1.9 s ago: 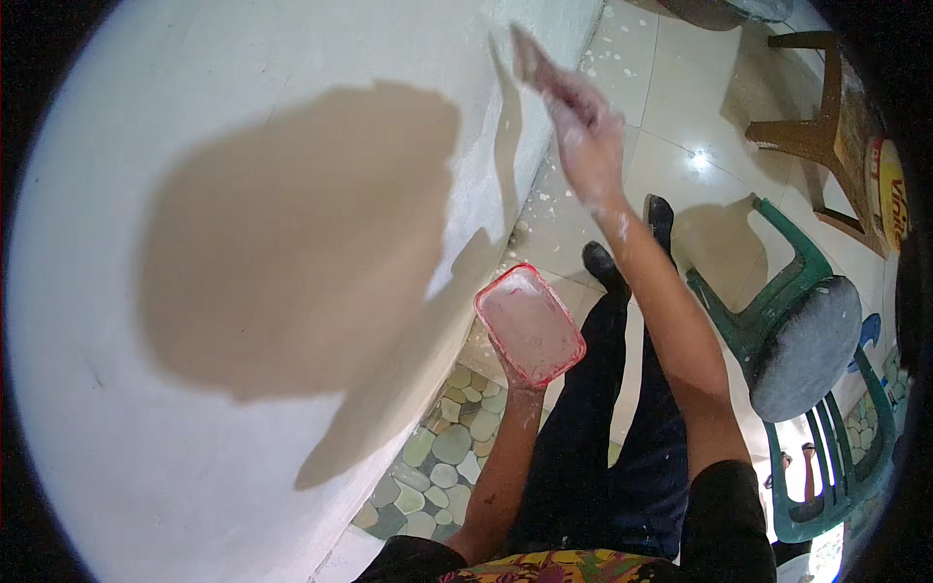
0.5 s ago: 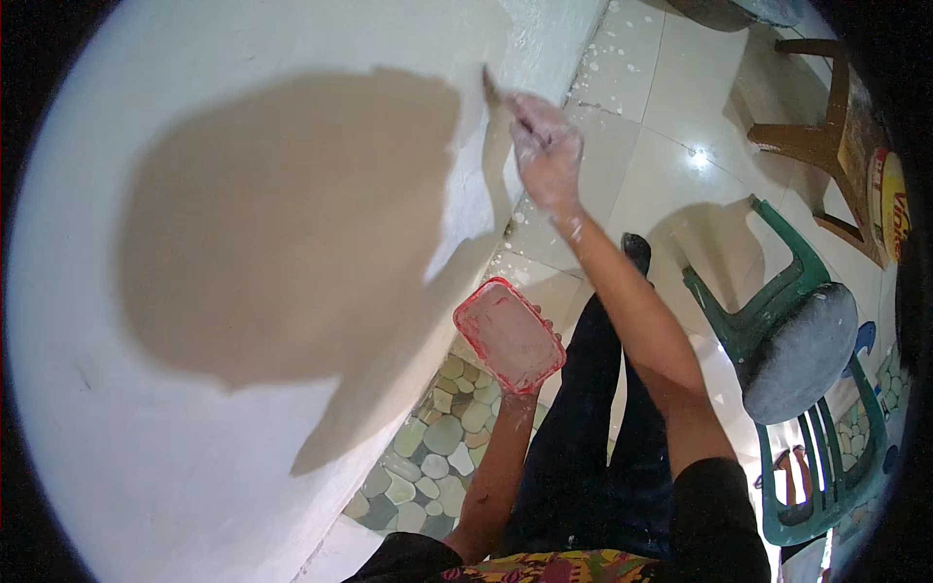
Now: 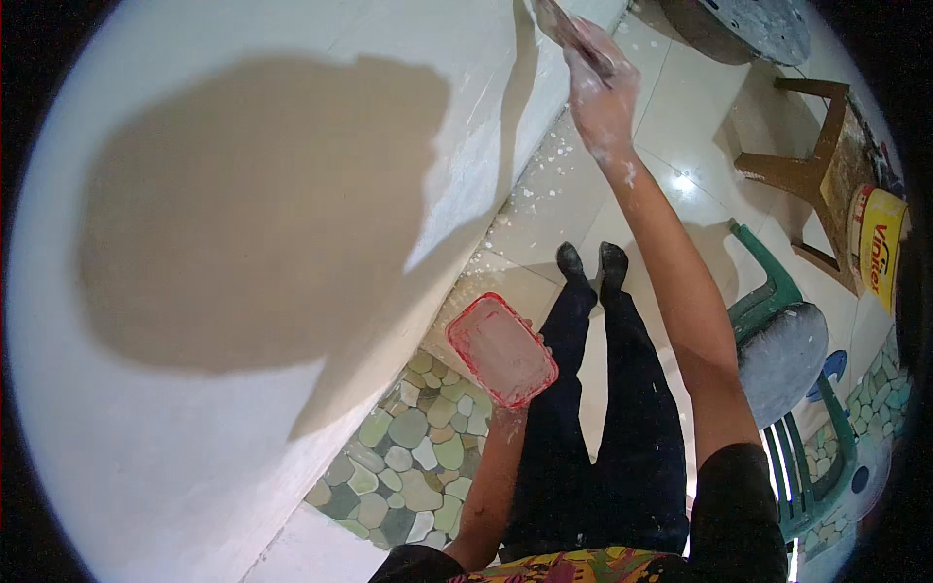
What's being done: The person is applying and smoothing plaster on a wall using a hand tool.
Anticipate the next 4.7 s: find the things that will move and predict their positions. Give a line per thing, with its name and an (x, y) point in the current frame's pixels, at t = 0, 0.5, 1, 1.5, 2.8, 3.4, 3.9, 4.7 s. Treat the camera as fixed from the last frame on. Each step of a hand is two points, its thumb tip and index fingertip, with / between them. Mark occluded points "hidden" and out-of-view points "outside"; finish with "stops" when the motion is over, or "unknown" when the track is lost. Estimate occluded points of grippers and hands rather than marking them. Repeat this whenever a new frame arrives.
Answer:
red plastic plaster tub: (501, 350) (517, 358) (508, 366) (491, 387) (443, 390) stops
plaster-covered red scraper: (566, 32) (504, 111) (466, 171) (468, 170) (459, 162) (516, 112) (491, 160) (559, 114)
left hand: (472, 356)/(506, 318) (486, 363)/(518, 327) (480, 366)/(513, 336) (463, 379)/(497, 358) (423, 375)/(460, 362) stops
right hand: (561, 61)/(555, 33) (528, 138)/(511, 104) (488, 181)/(469, 150) (469, 199)/(464, 167) (460, 191)/(457, 157) (513, 136)/(506, 104) (498, 191)/(486, 159) (546, 119)/(544, 93)

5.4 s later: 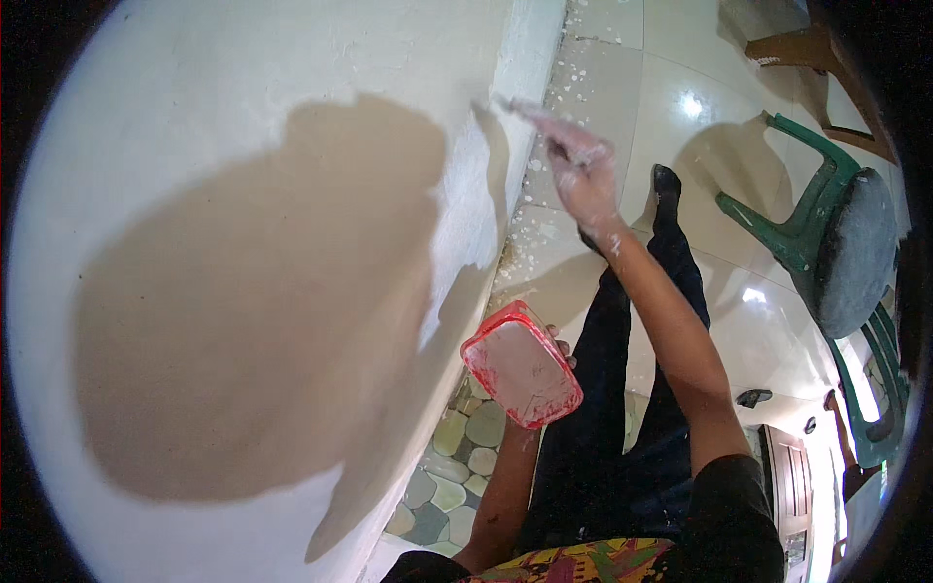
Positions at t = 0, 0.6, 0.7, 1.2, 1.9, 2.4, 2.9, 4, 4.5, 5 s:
red plastic plaster tub: (522, 366) (524, 369) (526, 369) (530, 371) (534, 385) (525, 390) (534, 385) (541, 407) (551, 422) (558, 409)
plaster-covered red scraper: (528, 117) (493, 173) (542, 76) (495, 115) (473, 196) (474, 128) (473, 165) (491, 169) (453, 197) (497, 151)
left hand: (494, 355)/(538, 323) (497, 361)/(540, 331) (496, 361)/(540, 332) (503, 361)/(545, 331) (514, 372)/(550, 347) (504, 381)/(542, 354) (508, 376)/(548, 348) (522, 396)/(560, 372) (534, 407)/(575, 390) (541, 397)/(578, 379)
right hand: (550, 151)/(518, 116) (526, 193)/(493, 161) (548, 103)/(531, 68) (511, 141)/(490, 107) (490, 214)/(469, 182) (502, 163)/(481, 129) (487, 197)/(465, 164) (509, 194)/(486, 164) (488, 214)/(457, 204) (528, 159)/(491, 152)

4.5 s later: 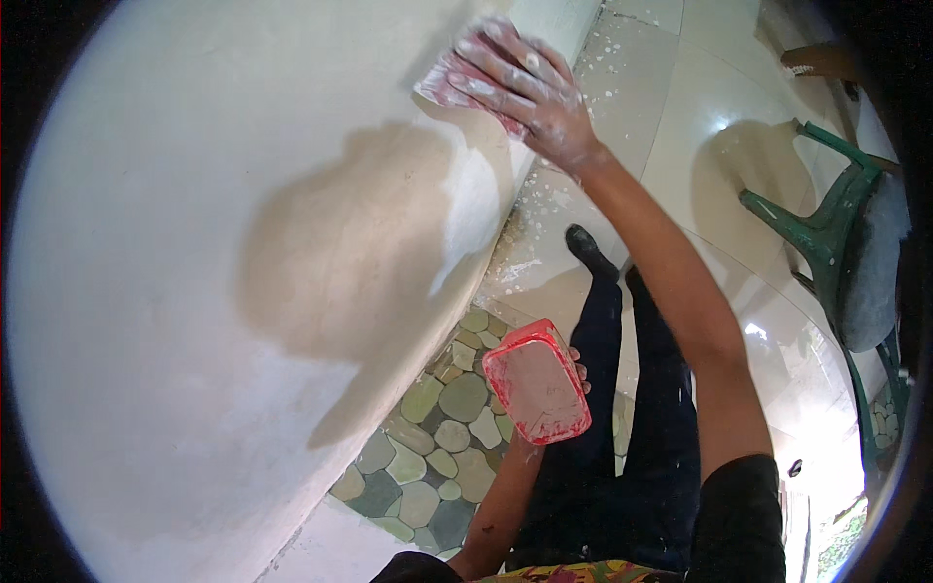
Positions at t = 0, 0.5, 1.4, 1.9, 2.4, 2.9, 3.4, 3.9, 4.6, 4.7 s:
red plastic plaster tub: (536, 383) (546, 370) (556, 372) (551, 375) (519, 393) (530, 395) (545, 390) (551, 392) (541, 384) (542, 383)
plaster-covered red scraper: (459, 80) (515, 60) (482, 64) (549, 36) (451, 165) (455, 130) (495, 104) (481, 90) (462, 127) (496, 55)
left hand: (519, 363)/(571, 349) (529, 352)/(575, 337) (536, 352)/(580, 338) (529, 353)/(580, 340) (515, 370)/(562, 367) (523, 365)/(570, 365) (534, 361)/(580, 361) (540, 362)/(588, 358) (527, 353)/(580, 351) (526, 354)/(580, 351)
right hand: (496, 109)/(463, 83) (548, 78)/(508, 54) (510, 88)/(482, 58) (543, 60)/(537, 30) (490, 193)/(452, 150) (499, 138)/(476, 102) (524, 109)/(495, 83) (521, 103)/(489, 76) (502, 129)/(469, 103) (525, 76)/(499, 45)

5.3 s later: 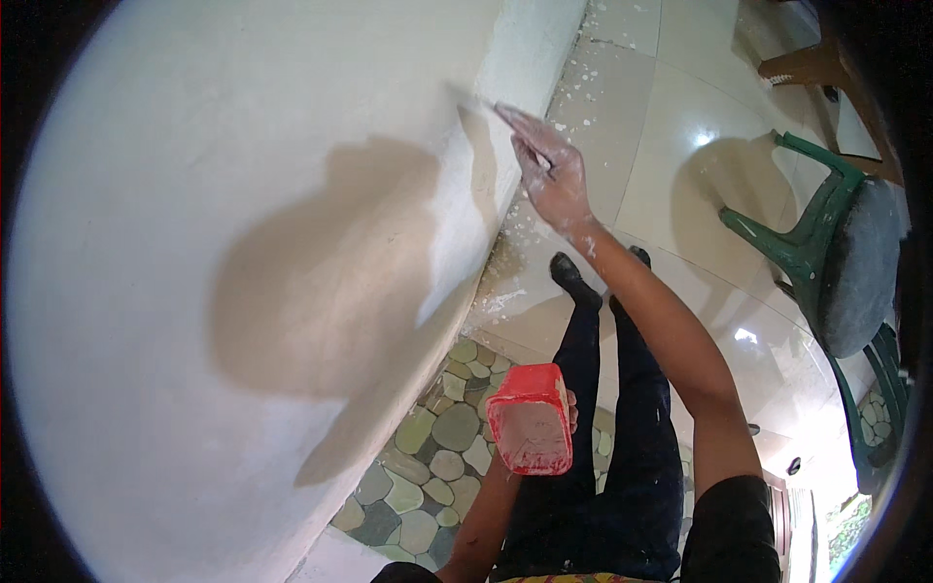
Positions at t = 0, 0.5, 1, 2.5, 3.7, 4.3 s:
red plastic plaster tub: (531, 420) (517, 422) (524, 426) (380, 439) outside hidden
plaster-covered red scraper: (504, 121) (443, 163) (478, 93) outside hidden hidden
left hand: (518, 392)/(562, 390) (511, 396)/(552, 393) (513, 399)/(560, 401) (302, 448)/(308, 356) (348, 191)/(460, 3) unknown
right hand: (515, 148)/(490, 118) (462, 192)/(442, 154) (497, 130)/(479, 93) outside unknown

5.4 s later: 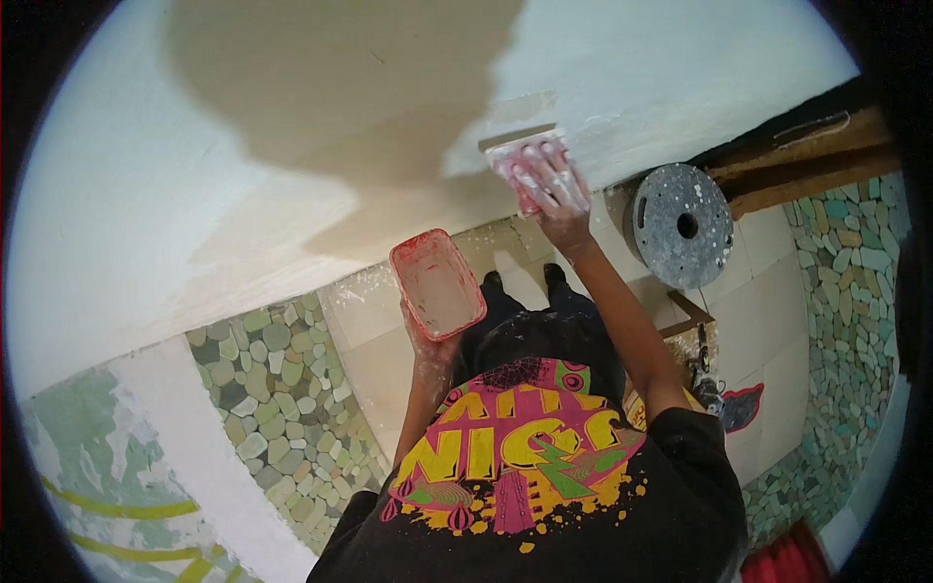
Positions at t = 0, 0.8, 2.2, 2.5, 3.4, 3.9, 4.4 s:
red plastic plaster tub: (437, 284) (412, 274) hidden hidden (399, 262) (396, 265) (404, 262)
plaster-covered red scraper: (525, 163) (508, 125) (579, 109) (444, 158) (522, 142) (516, 133) (525, 152)
left hand: (404, 290)/(429, 268) (377, 276)/(404, 257) unknown
right hand: (528, 190)/(514, 167) (509, 155)/(515, 114) (569, 142)/(580, 108) (476, 178)/(455, 147) (522, 176)/(513, 142) (515, 164)/(529, 118) (524, 174)/(513, 145)

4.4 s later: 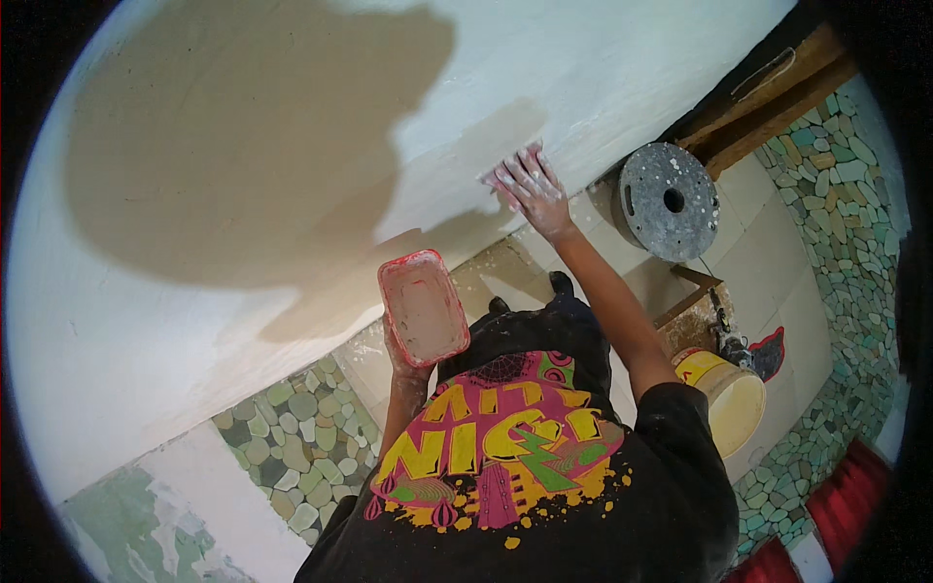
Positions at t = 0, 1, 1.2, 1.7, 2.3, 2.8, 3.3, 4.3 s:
red plastic plaster tub: (423, 308) (435, 296) (454, 278) (456, 281) (454, 319) (453, 307) (417, 323) (415, 324)
plaster-covered red scraper: (512, 175) (538, 216) (522, 245) (584, 188) (525, 183) (573, 153) (561, 161) (548, 167)
left hand: (387, 309)/(412, 285) (384, 295)/(416, 272) (397, 277)/(431, 254) (406, 285)/(435, 262) (412, 332)/(434, 306) (412, 322)/(434, 296) (377, 332)/(400, 307) (374, 334)/(397, 309)
right hand: (515, 195)/(500, 171) (545, 226)/(539, 208) (549, 245)/(548, 221) (578, 210)/(580, 178) (527, 205)/(509, 185) (571, 180)/(567, 155) (549, 183)/(545, 156) (536, 193)/(541, 165)

